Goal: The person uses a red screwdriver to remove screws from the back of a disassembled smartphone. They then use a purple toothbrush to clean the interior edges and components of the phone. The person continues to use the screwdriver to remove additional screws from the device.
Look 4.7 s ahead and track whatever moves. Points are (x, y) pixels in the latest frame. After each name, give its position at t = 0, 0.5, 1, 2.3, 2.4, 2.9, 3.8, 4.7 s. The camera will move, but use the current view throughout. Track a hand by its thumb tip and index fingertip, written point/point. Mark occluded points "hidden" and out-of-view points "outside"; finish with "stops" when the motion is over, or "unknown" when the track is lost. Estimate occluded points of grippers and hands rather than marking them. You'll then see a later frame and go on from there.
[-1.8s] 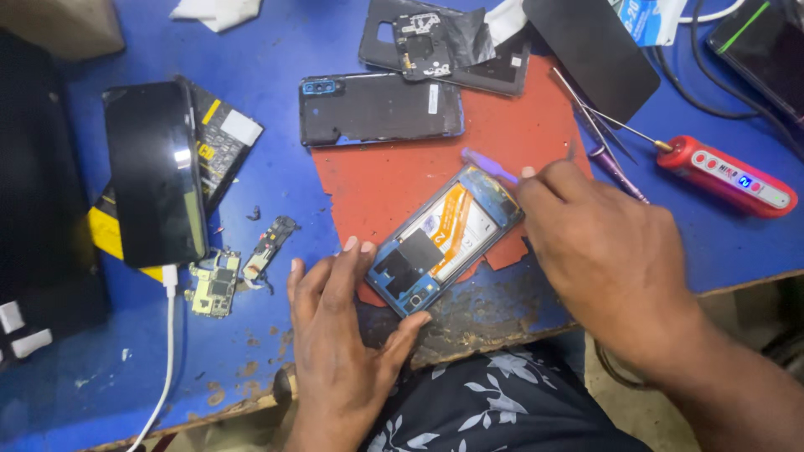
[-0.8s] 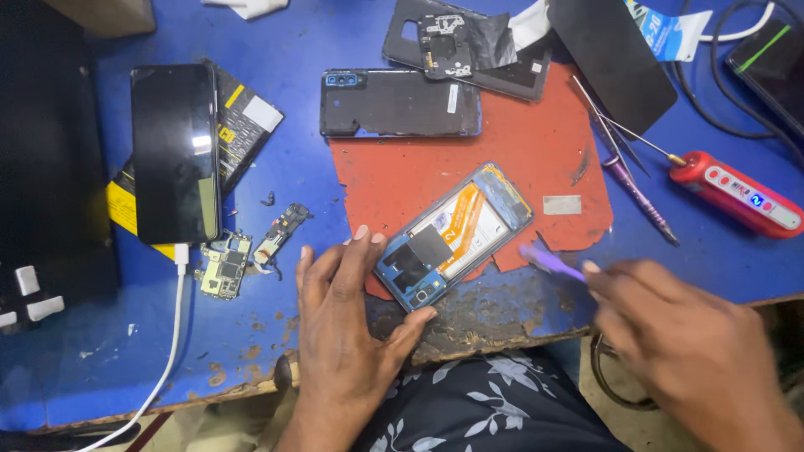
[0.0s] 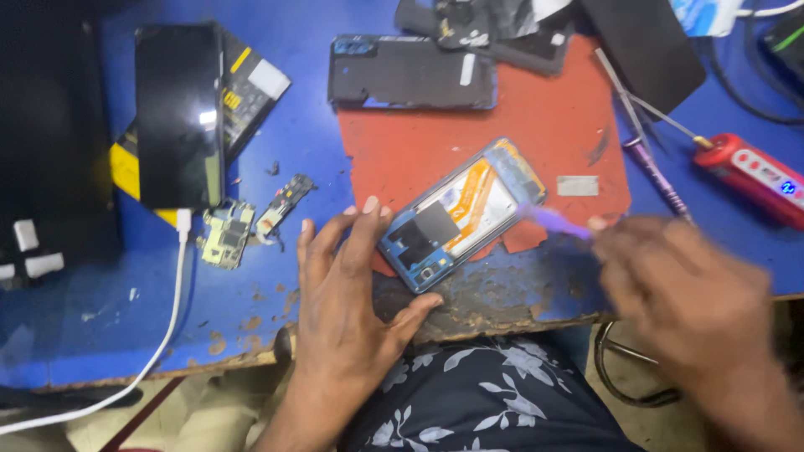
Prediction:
purple toothbrush: (580, 232) (551, 235) (514, 246) (668, 99) (712, 95) (665, 132) stops
metal tweezers: (623, 97) (623, 97) (623, 97) (623, 97) (623, 97) (692, 78) (574, 254) (579, 233)
left hand: (434, 299)/(373, 206) (418, 301)/(372, 214) (409, 296)/(361, 215) (441, 289)/(393, 213) (441, 290)/(393, 215) (442, 291)/(395, 218) (435, 291)/(389, 213) (433, 293)/(387, 215)
right hand: (631, 263)/(629, 250) (592, 259)/(569, 233) (545, 262)/(522, 238) (666, 115)/(683, 79) (681, 95)/(695, 81) (689, 98)/(705, 83) (522, 275)/(530, 252) (521, 243)/(519, 237)

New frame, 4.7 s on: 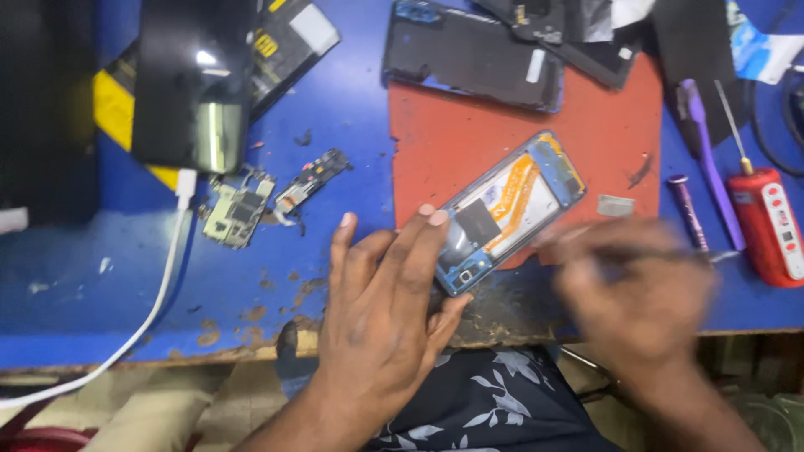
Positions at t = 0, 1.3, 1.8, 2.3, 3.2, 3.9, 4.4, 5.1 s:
opened blue smartphone with exposed battery: (505, 212) (505, 216) (506, 217) (506, 217) (504, 219) (503, 220) (505, 218) (500, 193)
metal tweezers: (634, 254) (668, 233) (655, 269) (634, 252) (626, 233) (614, 196) (649, 161) (553, 247)
left hand: (457, 302)/(432, 216) (458, 302)/(436, 221) (469, 294)/(441, 211) (468, 294)/(443, 206) (470, 297)/(434, 209) (471, 303)/(436, 211) (473, 302)/(447, 210) (461, 303)/(436, 210)
right hand: (559, 256)/(566, 251) (614, 204)/(636, 211) (614, 231)/(635, 237) (602, 215)/(621, 214) (588, 180)/(604, 177) (565, 175)/(584, 171) (564, 161)/(582, 163) (488, 201)/(510, 194)

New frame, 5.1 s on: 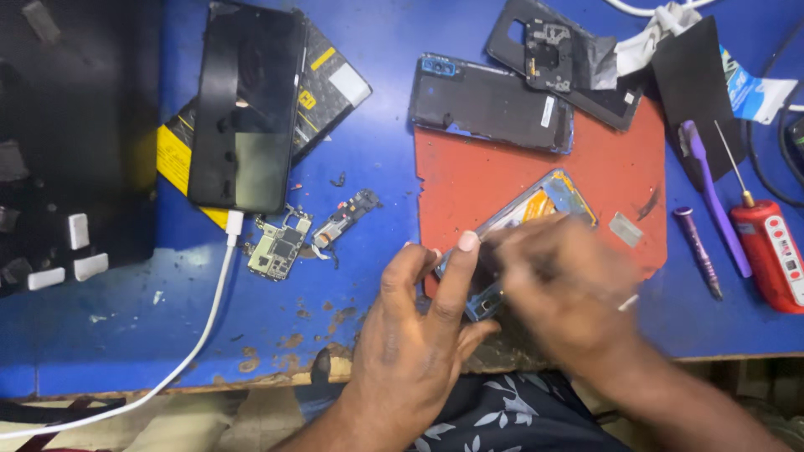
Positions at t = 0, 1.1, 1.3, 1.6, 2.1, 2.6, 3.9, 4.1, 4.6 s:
opened blue smartphone with exposed battery: (521, 226) (522, 229) (525, 242) (526, 238) (526, 248) (531, 263) (531, 245) stops
red electric screwdriver: (770, 255) (770, 255) (770, 255) (770, 255) (770, 255) (770, 255) outside outside (709, 316)
metal tweezers: (572, 279) (543, 288) (563, 332) (560, 317) (579, 342) (601, 332) (685, 275) stops
left hand: (482, 327)/(467, 242) (475, 330)/(445, 236) (476, 329)/(451, 237) (470, 327)/(456, 243) (472, 327)/(462, 243) (475, 331)/(459, 243) (410, 333)/(445, 301) (513, 372)/(543, 337) (602, 348)/(641, 283)
right hand: (512, 234)/(533, 229) (483, 287)/(506, 278) (488, 314)/(501, 295) (491, 313)/(501, 295) (521, 342)/(531, 324) (537, 345)/(547, 328) (780, 242)/outside (726, 301)/(770, 242) (684, 334)/(685, 279)

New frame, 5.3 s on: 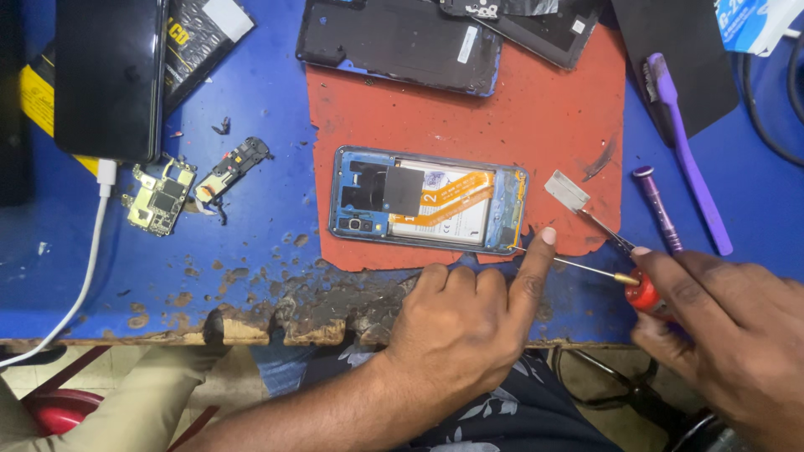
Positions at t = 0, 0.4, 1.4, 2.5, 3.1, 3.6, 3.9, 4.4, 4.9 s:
red electric screwdriver: (649, 294) (644, 292) (616, 294) (616, 298) (608, 296) (618, 285) (621, 280) stops
left hand: (506, 311)/(542, 233) (503, 290)/(532, 231) (503, 279)/(535, 228) (500, 282)/(533, 238) (499, 286)/(528, 243) (506, 302)/(542, 219) (513, 296)/(547, 211) stops
right hand: (644, 305)/(646, 250) (647, 307)/(642, 249) (602, 320)/(619, 254) (600, 323)/(619, 262) (600, 324)/(610, 260) (598, 311)/(620, 244) (597, 305)/(622, 240) stops

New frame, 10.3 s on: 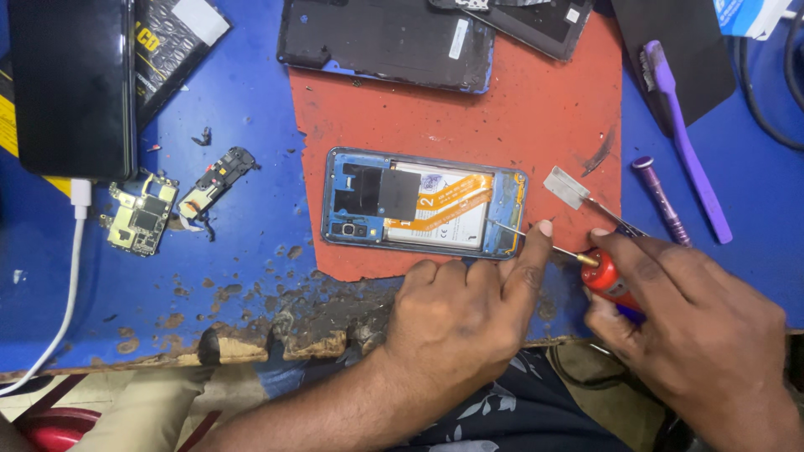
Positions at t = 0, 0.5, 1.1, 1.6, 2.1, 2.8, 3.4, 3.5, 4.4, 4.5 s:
red electric screwdriver: (608, 277) (608, 278) (609, 280) (612, 276) (610, 277) (612, 273) (613, 275) (613, 275) (612, 262) (612, 262)
left hand: (506, 286)/(534, 223) (507, 285)/(535, 222) (510, 278)/(533, 228) (505, 295)/(540, 217) (509, 286)/(539, 217) (511, 299)/(543, 205) (507, 298)/(544, 209) (508, 299)/(544, 210) (521, 300)/(549, 201) (521, 300)/(551, 201)
right hand: (595, 303)/(609, 238) (594, 303)/(612, 241) (593, 307)/(612, 243) (594, 300)/(610, 229) (593, 305)/(613, 233) (592, 292)/(613, 227) (594, 295)/(612, 228) (593, 294)/(612, 227) (588, 283)/(609, 217) (590, 285)/(611, 217)

